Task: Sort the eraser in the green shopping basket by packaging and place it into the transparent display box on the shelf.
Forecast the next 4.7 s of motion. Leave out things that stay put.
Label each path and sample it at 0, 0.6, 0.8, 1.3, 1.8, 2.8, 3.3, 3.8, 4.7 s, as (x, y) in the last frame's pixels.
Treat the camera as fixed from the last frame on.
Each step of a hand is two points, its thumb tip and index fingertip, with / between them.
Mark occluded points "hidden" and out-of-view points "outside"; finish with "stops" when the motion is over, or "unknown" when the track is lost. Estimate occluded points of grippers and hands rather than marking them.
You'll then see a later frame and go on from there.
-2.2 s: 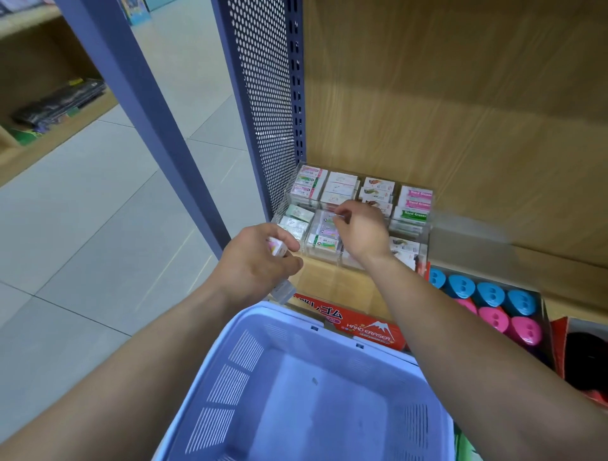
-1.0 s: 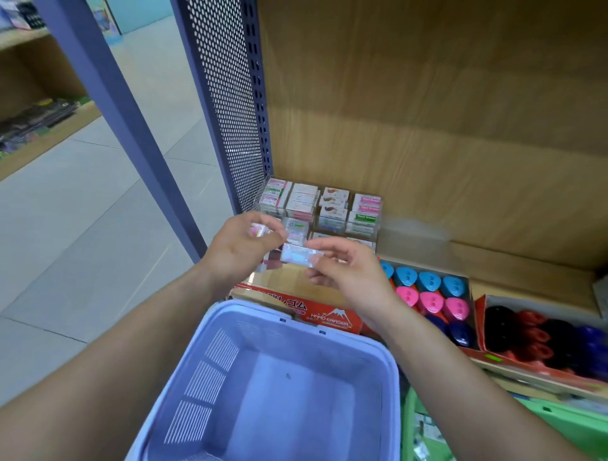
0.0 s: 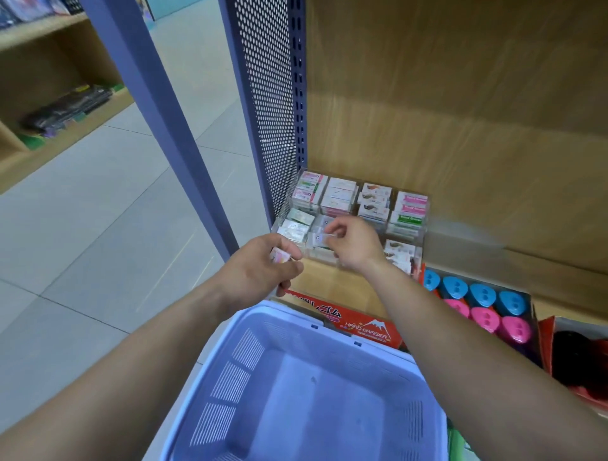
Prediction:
white eraser with pink stripe: hidden (319, 249) (334, 254) (375, 242) (382, 239) (333, 219) stops
white eraser with pink stripe: hidden (305, 250) (318, 252) (333, 243) (305, 238) (330, 231) stops
left hand: (300, 262)/(297, 260) (333, 267)/(317, 244) (349, 273)/(331, 246) (336, 267)/(345, 229) (303, 247)/(306, 232) (318, 229)/(319, 225) (344, 263)/(335, 239) outside outside
right hand: (325, 237)/(324, 234) (330, 263)/(321, 241) (348, 249)/(344, 256) (388, 240)/(386, 219) (387, 247)/(395, 238) (342, 219)/(341, 218) (378, 268)/(382, 246) outside outside

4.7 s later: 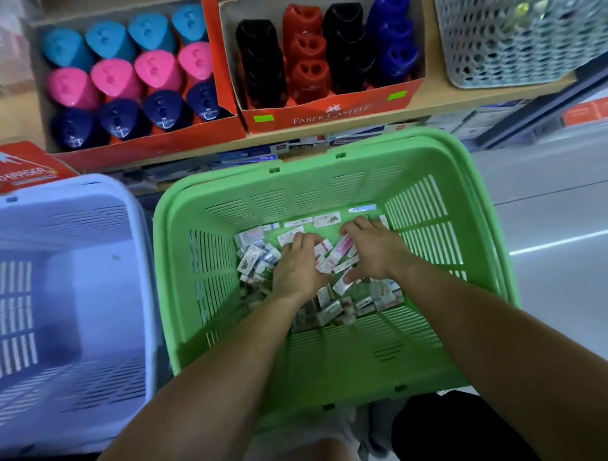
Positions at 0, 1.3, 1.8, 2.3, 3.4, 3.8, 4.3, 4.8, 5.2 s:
white eraser with leaf picture: hidden hidden hidden (337, 240) outside outside outside outside hidden
left hand: (335, 277)/(320, 237) (335, 232)/(313, 229) (323, 233)/(305, 232) (320, 237)/(288, 231) outside outside outside outside outside
right hand: (343, 285)/(341, 229) (325, 241)/(330, 228) (332, 230)/(326, 216) (330, 246)/(342, 233) outside outside outside outside outside

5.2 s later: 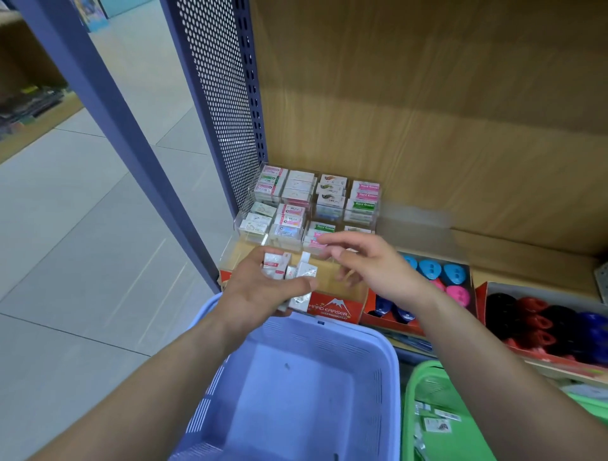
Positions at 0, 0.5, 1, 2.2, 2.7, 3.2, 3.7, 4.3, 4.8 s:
eraser with bright pink sleeve: (303, 262) (334, 276) (338, 251) (321, 232) stops
white eraser with leaf picture: (303, 287) (315, 286) (305, 272) (280, 248) (312, 251) (364, 238) (354, 221) (356, 229) (356, 229)
white eraser with pink stripe: (275, 265) (292, 264) (282, 254) (254, 233) (282, 233) (284, 239) (287, 247) (297, 249) (297, 249)
left hand: (320, 287)/(293, 259) (333, 285)/(317, 259) (329, 267)/(304, 243) (293, 242)/(272, 225) (328, 245)/(307, 227) (317, 253)/(297, 233) (318, 259)/(303, 243) (327, 262)/(311, 247) (328, 261)/(311, 248)
right hand: (333, 248)/(318, 239) (329, 257)/(332, 261) (344, 247)/(340, 236) (329, 227)/(322, 222) (317, 231)/(309, 226) (378, 230)/(367, 223) (366, 217)/(364, 213) (373, 217)/(372, 211) (360, 230)/(356, 220)

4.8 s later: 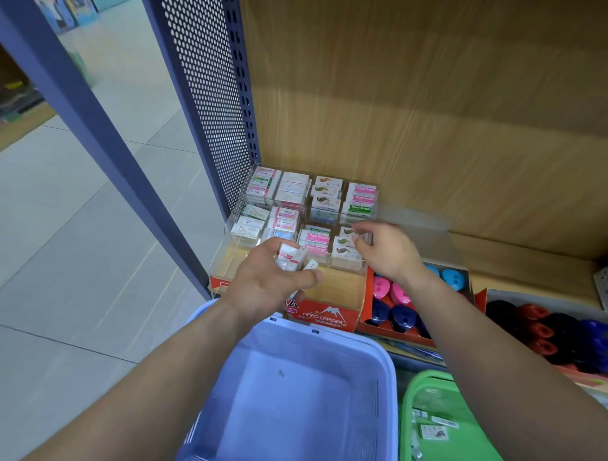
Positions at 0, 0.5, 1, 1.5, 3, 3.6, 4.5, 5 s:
white eraser with green stripe: hidden (311, 292) (331, 273) (343, 274) (264, 277) (264, 284) (272, 286) (272, 286)
white eraser with pink stripe: hidden (316, 258) (306, 250) (314, 255) (225, 257) (234, 260) (294, 249) (283, 265)
white eraser with pink stripe: (290, 258) (294, 254) (282, 251) (293, 253) (195, 252) (204, 251) (246, 241) (227, 244)
left hand: (322, 271)/(305, 256) (330, 268)/(317, 257) (320, 260)/(311, 251) (327, 266)/(317, 251) (223, 261)/(212, 257) (234, 260)/(218, 255) (274, 243)/(269, 242) (246, 258)/(246, 244)
right hand: (356, 235)/(352, 224) (333, 280)/(328, 263) (342, 269)/(338, 255) (348, 274)/(342, 259) (272, 269)/(269, 271) (270, 271)/(261, 271) (297, 255)/(294, 240) (288, 273)/(284, 258)

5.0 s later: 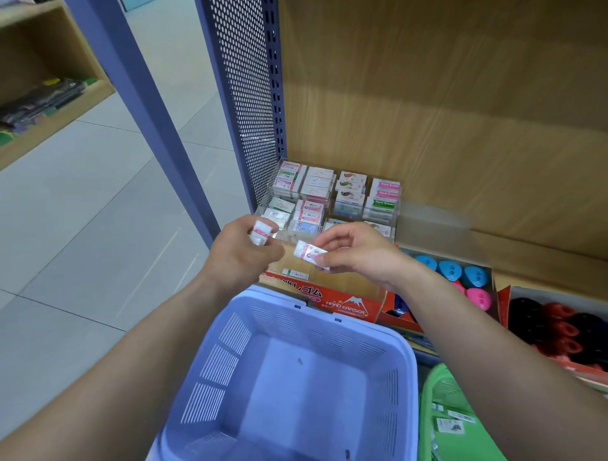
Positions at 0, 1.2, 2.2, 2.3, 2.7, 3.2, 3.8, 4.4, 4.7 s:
white eraser with pink stripe: (312, 254) (299, 266) stops
white eraser with pink stripe: (262, 231) (293, 241) (332, 238) (331, 234) (336, 242) (301, 250) (299, 251) (299, 257) (302, 255)
white wrapped eraser: hidden hidden (292, 237) (291, 236) (249, 244) (240, 251) (253, 250) (246, 250) (258, 257)
left hand: (279, 245)/(279, 232) (302, 253)/(302, 240) (322, 246)/(323, 232) (323, 243)/(325, 232) (265, 246)/(268, 235) (263, 263)/(257, 240) (269, 264)/(270, 246) (264, 257)/(258, 243) (275, 247)/(269, 242)
right hand: (317, 261)/(313, 247) (307, 237)/(305, 232) (338, 237)/(344, 214) (333, 231)/(338, 221) (335, 232)/(326, 226) (306, 243)/(304, 239) (307, 241)/(305, 246) (296, 264)/(289, 237) (301, 252)/(294, 243)

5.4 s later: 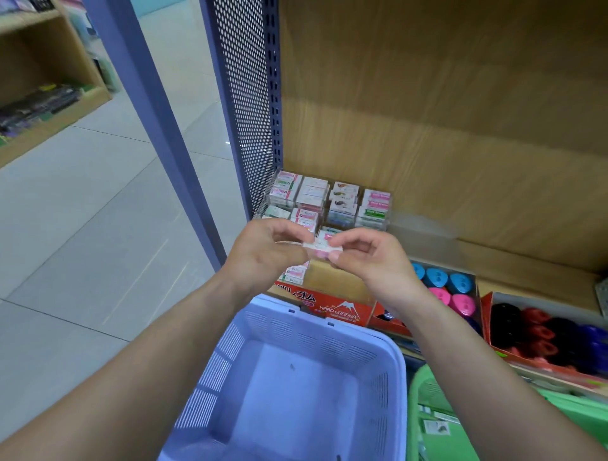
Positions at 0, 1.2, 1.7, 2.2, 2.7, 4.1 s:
white wrapped eraser: (322, 247) (280, 213) (269, 209) (292, 224) hidden hidden
left hand: (313, 254)/(311, 242) (258, 260)/(252, 243) (268, 256)/(261, 239) (370, 338)/(363, 306) outside outside
right hand: (327, 256)/(329, 244) (289, 216)/(287, 211) (279, 218)/(276, 225) (437, 345)/(437, 325) outside outside

